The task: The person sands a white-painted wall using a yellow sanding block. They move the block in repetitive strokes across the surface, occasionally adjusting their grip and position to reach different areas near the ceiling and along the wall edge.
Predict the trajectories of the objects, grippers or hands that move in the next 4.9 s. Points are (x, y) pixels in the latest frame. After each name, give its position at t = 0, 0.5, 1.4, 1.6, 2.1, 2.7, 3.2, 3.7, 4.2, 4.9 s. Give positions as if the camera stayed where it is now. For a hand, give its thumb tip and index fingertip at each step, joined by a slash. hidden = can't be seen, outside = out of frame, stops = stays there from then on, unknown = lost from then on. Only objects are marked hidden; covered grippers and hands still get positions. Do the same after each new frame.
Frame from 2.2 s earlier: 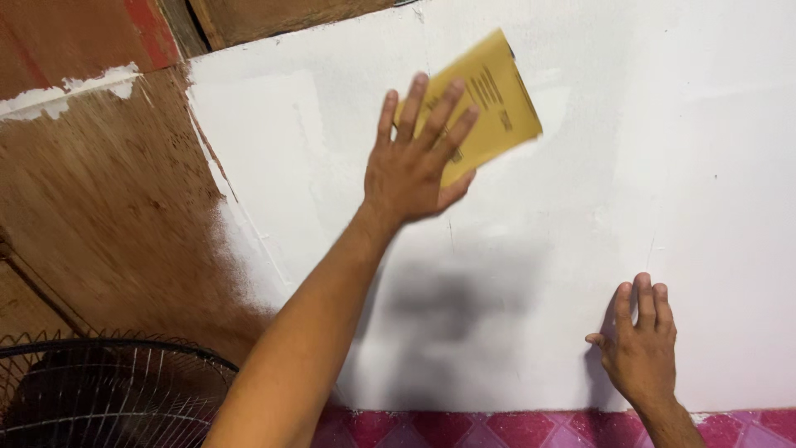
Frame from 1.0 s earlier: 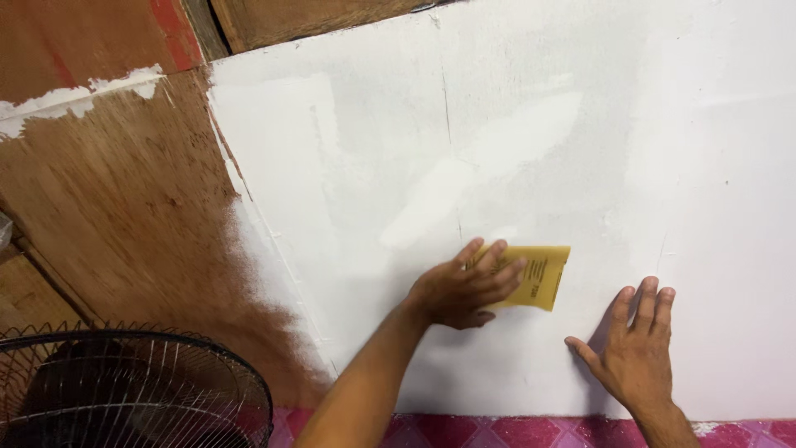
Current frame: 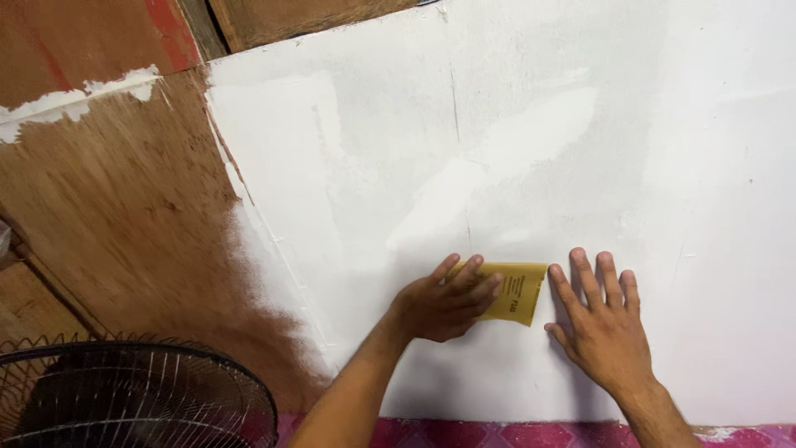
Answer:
yellow folded sandpaper: (500, 291) (449, 116) (362, 97) (360, 88) (422, 107) (420, 112) (431, 156) (500, 117) (495, 122) (496, 126)
left hand: (482, 316)/(500, 285) (440, 178)/(451, 115) (393, 145)/(345, 98) (401, 139)/(346, 90) (463, 153)/(437, 90) (467, 163)/(441, 100) (465, 203)/(451, 147) (514, 153)/(527, 95) (485, 127)/(442, 43) (481, 112)/(423, 51)
right hand: (548, 329)/(550, 265) (547, 32)/outside outside outside outside outside outside outside (519, 47)/outside (518, 83)/outside

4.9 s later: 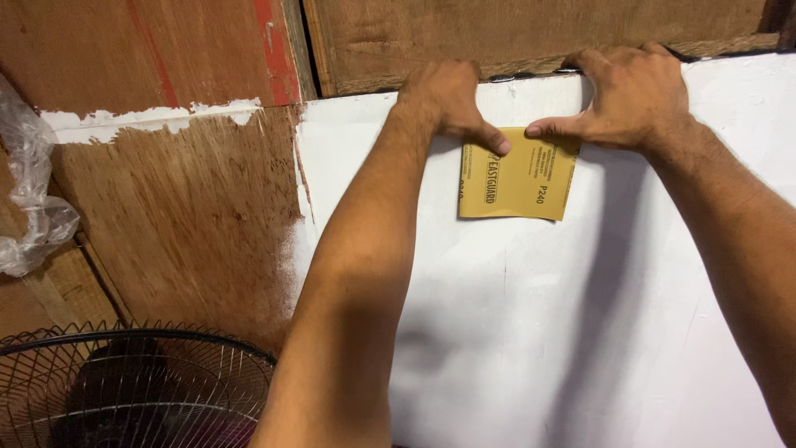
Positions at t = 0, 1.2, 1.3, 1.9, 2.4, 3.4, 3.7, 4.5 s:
yellow folded sandpaper: (516, 173) (512, 174) (514, 175) (519, 185) (544, 168) (553, 164) stops
left hand: (507, 159)/(462, 108) (502, 150)/(458, 104) (495, 143)/(461, 100) (497, 78)/(455, 102) (497, 82)/(457, 94) (489, 105)/(460, 73) (490, 111)/(459, 69) (483, 110)/(455, 69)
right hand: (538, 141)/(577, 64) (506, 156)/(536, 89) (465, 207)/(498, 130) (477, 250)/(470, 175) (482, 218)/(505, 139) (502, 221)/(516, 137) (497, 220)/(505, 138) (508, 225)/(516, 138)

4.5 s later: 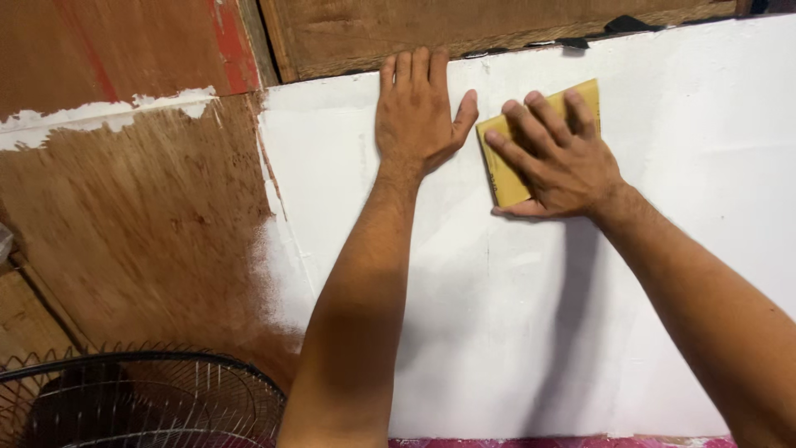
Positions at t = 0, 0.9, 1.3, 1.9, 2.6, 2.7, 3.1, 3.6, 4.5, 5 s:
yellow folded sandpaper: (541, 144) (599, 118) (561, 155) (571, 146) (563, 146) (542, 169) (567, 143) (588, 122) (519, 168) (557, 136)
right hand: (499, 210)/(501, 120) (517, 160)/(576, 77) (511, 212)/(520, 124) (511, 180)/(540, 105) (501, 180)/(541, 108) (495, 209)/(512, 132) (509, 179)/(547, 110) (532, 150)/(586, 87) (484, 218)/(481, 150) (514, 172)/(546, 107)

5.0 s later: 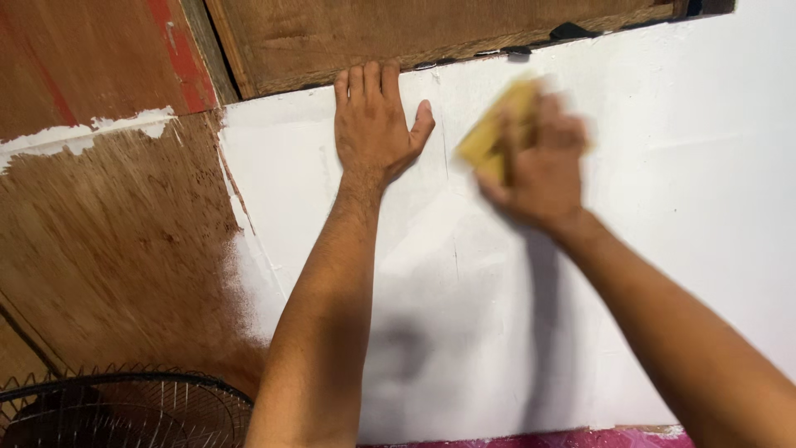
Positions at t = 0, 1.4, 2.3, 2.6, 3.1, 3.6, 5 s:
yellow folded sandpaper: (521, 137) (576, 106) (557, 116) (491, 194) (509, 156) (477, 188) (471, 159)
right hand: (482, 173)/(509, 109) (529, 132)/(593, 73) (511, 155)/(553, 87) (466, 234)/(455, 176) (472, 198)/(485, 132) (452, 234)/(447, 177) (445, 206)/(444, 142)

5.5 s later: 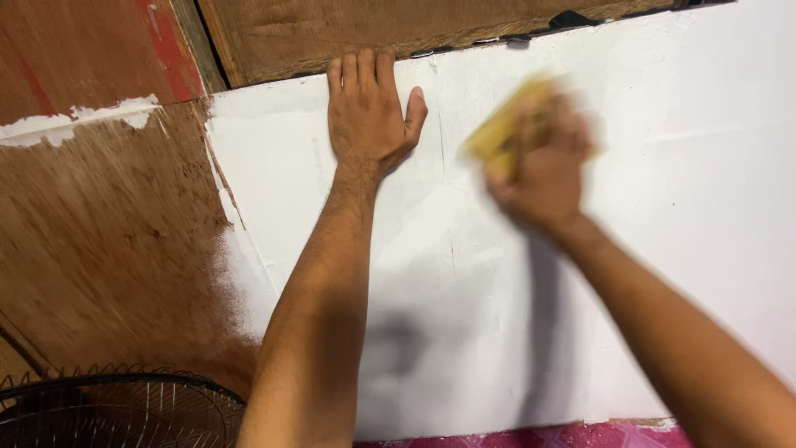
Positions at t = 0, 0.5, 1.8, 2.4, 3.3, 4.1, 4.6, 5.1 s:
yellow folded sandpaper: (530, 134) (569, 101) (436, 208) (526, 131) (509, 159) (483, 197) (506, 149) (426, 271)
left hand: (412, 90)/(382, 50) (414, 91)/(385, 50) (409, 86)/(383, 48) (416, 86)/(381, 51) (413, 86)/(380, 50) (415, 83)/(380, 47) (410, 80)/(385, 47) (399, 77)/(387, 47)
right hand: (488, 167)/(526, 103) (523, 145)/(569, 73) (420, 250)/(398, 196) (485, 170)/(519, 110) (479, 205)/(498, 138) (463, 241)/(461, 184) (486, 198)/(484, 132) (421, 306)/(388, 266)

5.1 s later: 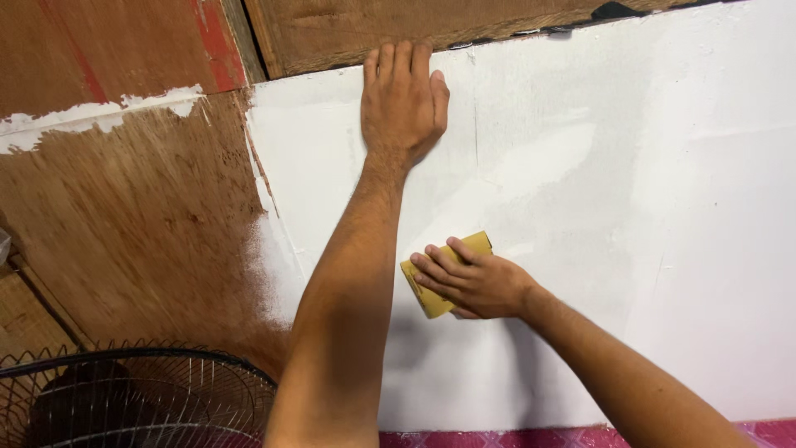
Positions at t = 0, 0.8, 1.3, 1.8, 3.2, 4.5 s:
yellow folded sandpaper: (450, 274) (438, 246) (537, 124) (494, 174) (453, 245) (474, 148)
left hand: (435, 76)/(424, 45) (396, 89)/(369, 58) (396, 89)/(371, 65) (394, 87)/(374, 65) (391, 88)/(365, 61) (393, 87)/(371, 59)
right hand: (444, 309)/(412, 267) (428, 282)/(405, 231) (492, 159)/(539, 92) (478, 220)/(475, 160) (447, 283)/(421, 233) (443, 201)/(440, 134)

